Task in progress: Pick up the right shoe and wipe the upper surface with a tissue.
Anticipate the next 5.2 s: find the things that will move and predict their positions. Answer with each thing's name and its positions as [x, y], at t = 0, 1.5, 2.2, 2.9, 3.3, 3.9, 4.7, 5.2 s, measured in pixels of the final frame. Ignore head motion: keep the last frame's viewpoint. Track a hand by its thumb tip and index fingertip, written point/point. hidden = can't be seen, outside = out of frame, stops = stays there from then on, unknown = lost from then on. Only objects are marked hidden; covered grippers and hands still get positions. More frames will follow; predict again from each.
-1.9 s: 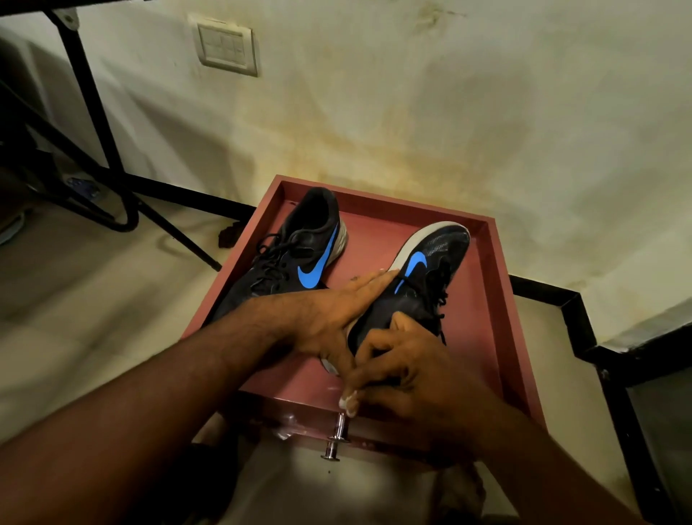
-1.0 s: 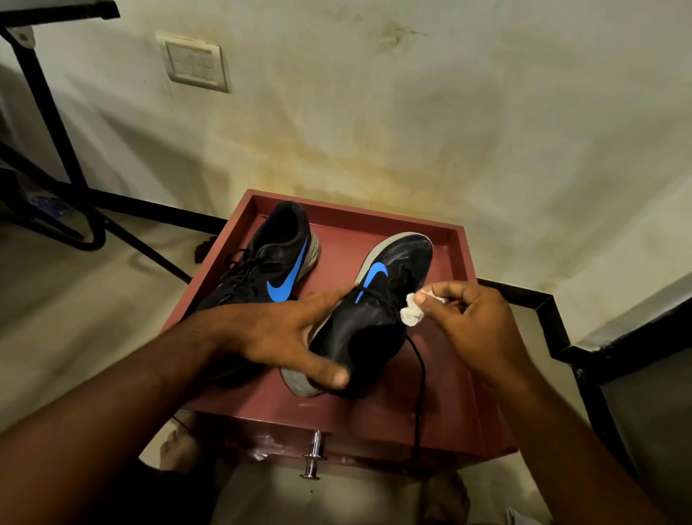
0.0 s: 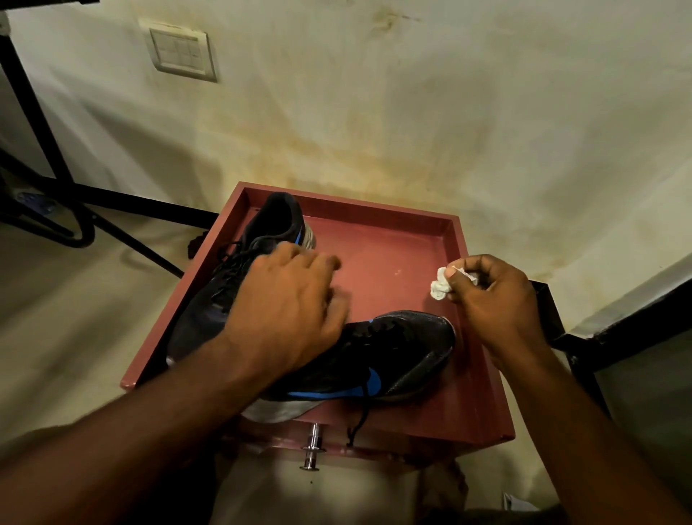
black sneaker with blue swoosh: [351, 363] [359, 357] [378, 348] [376, 356] [375, 357] [373, 359] [374, 355] [377, 356]
crumpled white tissue: [443, 284] [431, 310] [392, 354] [399, 341] [401, 339] [383, 359] [433, 332] [408, 357]
left hand: [346, 288]/[339, 269] [381, 321]/[358, 302] [388, 328]/[363, 312] stops
right hand: [446, 265]/[448, 267] [423, 308]/[428, 295] [395, 346]/[396, 347] [407, 342]/[407, 342] [411, 342]/[410, 341] [385, 355]/[391, 359] [429, 327]/[447, 334] [403, 356]/[421, 366]

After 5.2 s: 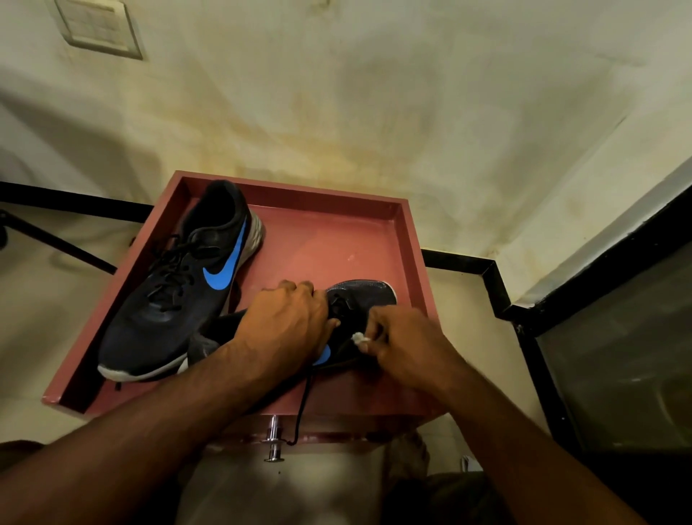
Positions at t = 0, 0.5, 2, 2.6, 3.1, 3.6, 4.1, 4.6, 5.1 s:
black sneaker with blue swoosh: [330, 341] [307, 340] [325, 343] [325, 346] [329, 345] [312, 347] [321, 311] [323, 341] [324, 336]
crumpled white tissue: [360, 340] [424, 276] [368, 317] [347, 329] [364, 301] [374, 300] [398, 265] [384, 267] [379, 259]
left hand: [339, 314]/[315, 297] [333, 298]/[309, 291] [345, 305]/[319, 291] [341, 305]/[323, 290] [345, 306]/[324, 291] [343, 316]/[314, 279] [323, 326]/[298, 288] [346, 340]/[318, 263] [344, 337]/[318, 257]
right hand: [355, 339]/[373, 347] [423, 266]/[421, 259] [374, 309]/[366, 310] [353, 327]/[350, 316] [377, 305]/[374, 289] [384, 299]/[388, 288] [400, 263]/[407, 263] [388, 264]/[386, 258] [390, 257]/[384, 251]

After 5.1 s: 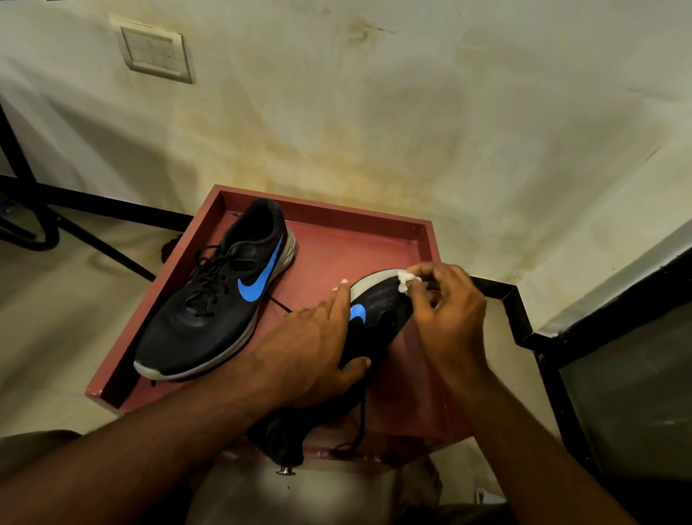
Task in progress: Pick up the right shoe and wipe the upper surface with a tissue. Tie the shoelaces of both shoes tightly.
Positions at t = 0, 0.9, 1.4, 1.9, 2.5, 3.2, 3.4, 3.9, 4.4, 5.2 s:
black sneaker with blue swoosh: [350, 352] [352, 349] [345, 344] [346, 343] [342, 336] [345, 334] [345, 335] [342, 333] [321, 352] [339, 366]
crumpled white tissue: [407, 280] [373, 303] [432, 272] [424, 281] [386, 307] [385, 310] [394, 299] [380, 320] [375, 313] [422, 311]
left hand: [369, 354]/[347, 275] [366, 349]/[346, 274] [364, 344]/[349, 287] [364, 344]/[350, 287] [360, 338]/[347, 286] [364, 337]/[352, 279] [362, 337]/[352, 283] [360, 336]/[347, 286] [348, 322]/[344, 289] [336, 280]/[309, 292]
right hand: [417, 279]/[412, 273] [374, 301]/[373, 300] [437, 272]/[437, 262] [422, 283]/[426, 276] [386, 311]/[379, 305] [390, 312]/[388, 316] [396, 302]/[395, 293] [387, 319]/[380, 314] [376, 320]/[374, 308] [406, 332]/[417, 357]

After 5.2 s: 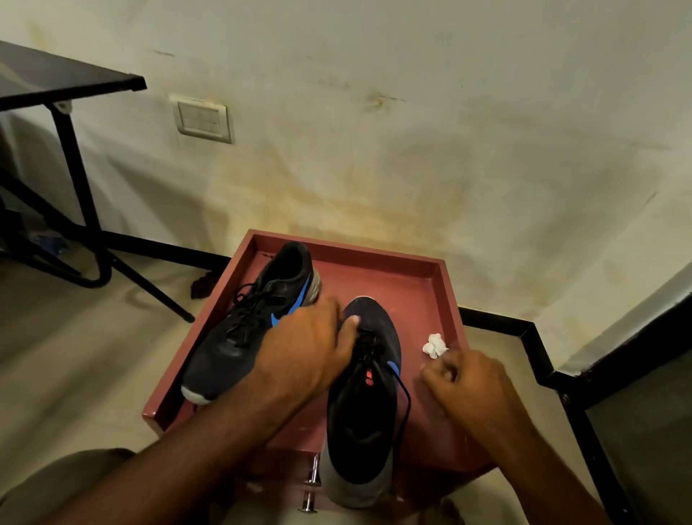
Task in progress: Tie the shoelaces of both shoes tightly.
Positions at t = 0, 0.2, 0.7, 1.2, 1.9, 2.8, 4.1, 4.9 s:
left hand: [361, 315]/[335, 326] [344, 369]/[303, 418] [359, 356]/[352, 326] [346, 352]/[340, 333] [353, 322]/[344, 342] [362, 352]/[356, 343] [383, 352]/[395, 318] [368, 328]/[352, 352]
right hand: [424, 364]/[435, 389] [389, 389]/[419, 433] [385, 347]/[385, 336] [399, 335]/[414, 379] [425, 318]/[415, 310] [384, 344]/[380, 333] [397, 326]/[393, 322] [371, 361]/[363, 335]

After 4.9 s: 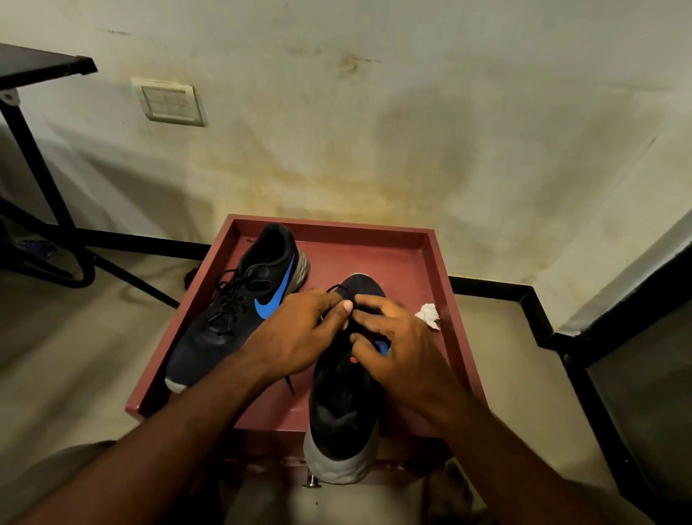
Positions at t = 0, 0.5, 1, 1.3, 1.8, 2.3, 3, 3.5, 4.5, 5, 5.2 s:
black sneaker with blue swoosh: [346, 379] [347, 379] [346, 378] [343, 378] [347, 378] [345, 381] [340, 379] [334, 376] [356, 299] [374, 292] [380, 286]
black sneaker with blue swoosh: [236, 307] [236, 307] [236, 307] [236, 307] [236, 307] [236, 307] [236, 307] [236, 307] [293, 351] [283, 355] [270, 338]
left hand: [348, 303]/[334, 328] [338, 295]/[330, 326] [334, 312]/[316, 325] [340, 298]/[348, 314] [351, 307]/[340, 298] [356, 327]/[357, 317] [347, 314]/[340, 330] [323, 312]/[330, 310] [250, 305]/[282, 275] [256, 342]/[231, 309] [265, 330]/[241, 316]
right hand: [354, 337]/[344, 311] [473, 281]/[484, 298] [391, 327]/[385, 327] [410, 289]/[386, 305] [367, 313]/[365, 297] [360, 323]/[368, 290] [368, 312]/[362, 306] [380, 326]/[384, 336] [389, 344]/[389, 325] [411, 332]/[411, 314] [417, 322]/[417, 309]

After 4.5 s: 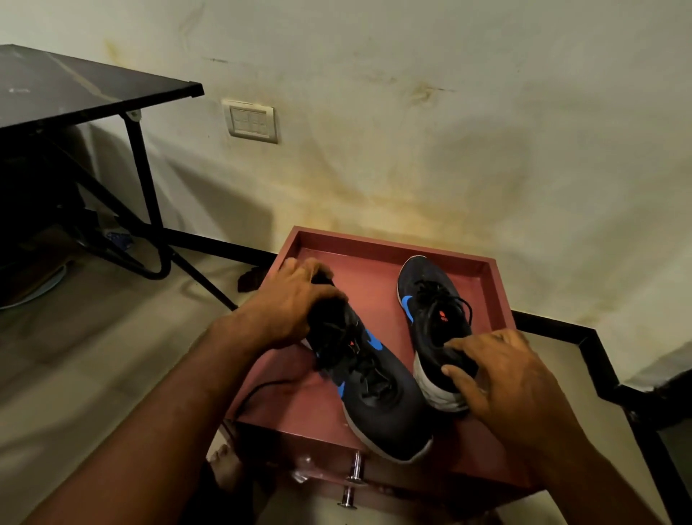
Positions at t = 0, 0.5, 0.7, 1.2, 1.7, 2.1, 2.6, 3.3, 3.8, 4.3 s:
black sneaker with blue swoosh: [435, 325] [452, 320] [458, 315] [466, 311] stops
black sneaker with blue swoosh: [365, 368] [360, 371] [353, 354] [339, 363] [344, 370] [368, 349] [334, 398] [333, 410] [355, 403] [384, 392]
left hand: [316, 316]/[347, 290] [321, 352]/[300, 318] [333, 343]/[311, 326] [364, 312]/[319, 325] [368, 327]/[358, 329] [345, 254]/[360, 264] [304, 233]/[315, 218] [391, 274]/[410, 279] [398, 315]/[410, 312] [392, 336]/[391, 282]
right hand: [452, 373]/[453, 353] [475, 364]/[476, 346] [483, 355]/[483, 341] [392, 359]/[402, 379] [369, 316]/[354, 322] [419, 283]/[420, 274] [346, 367]/[350, 371] [338, 355]/[326, 364] [376, 318]/[355, 324] [400, 303]/[387, 311]

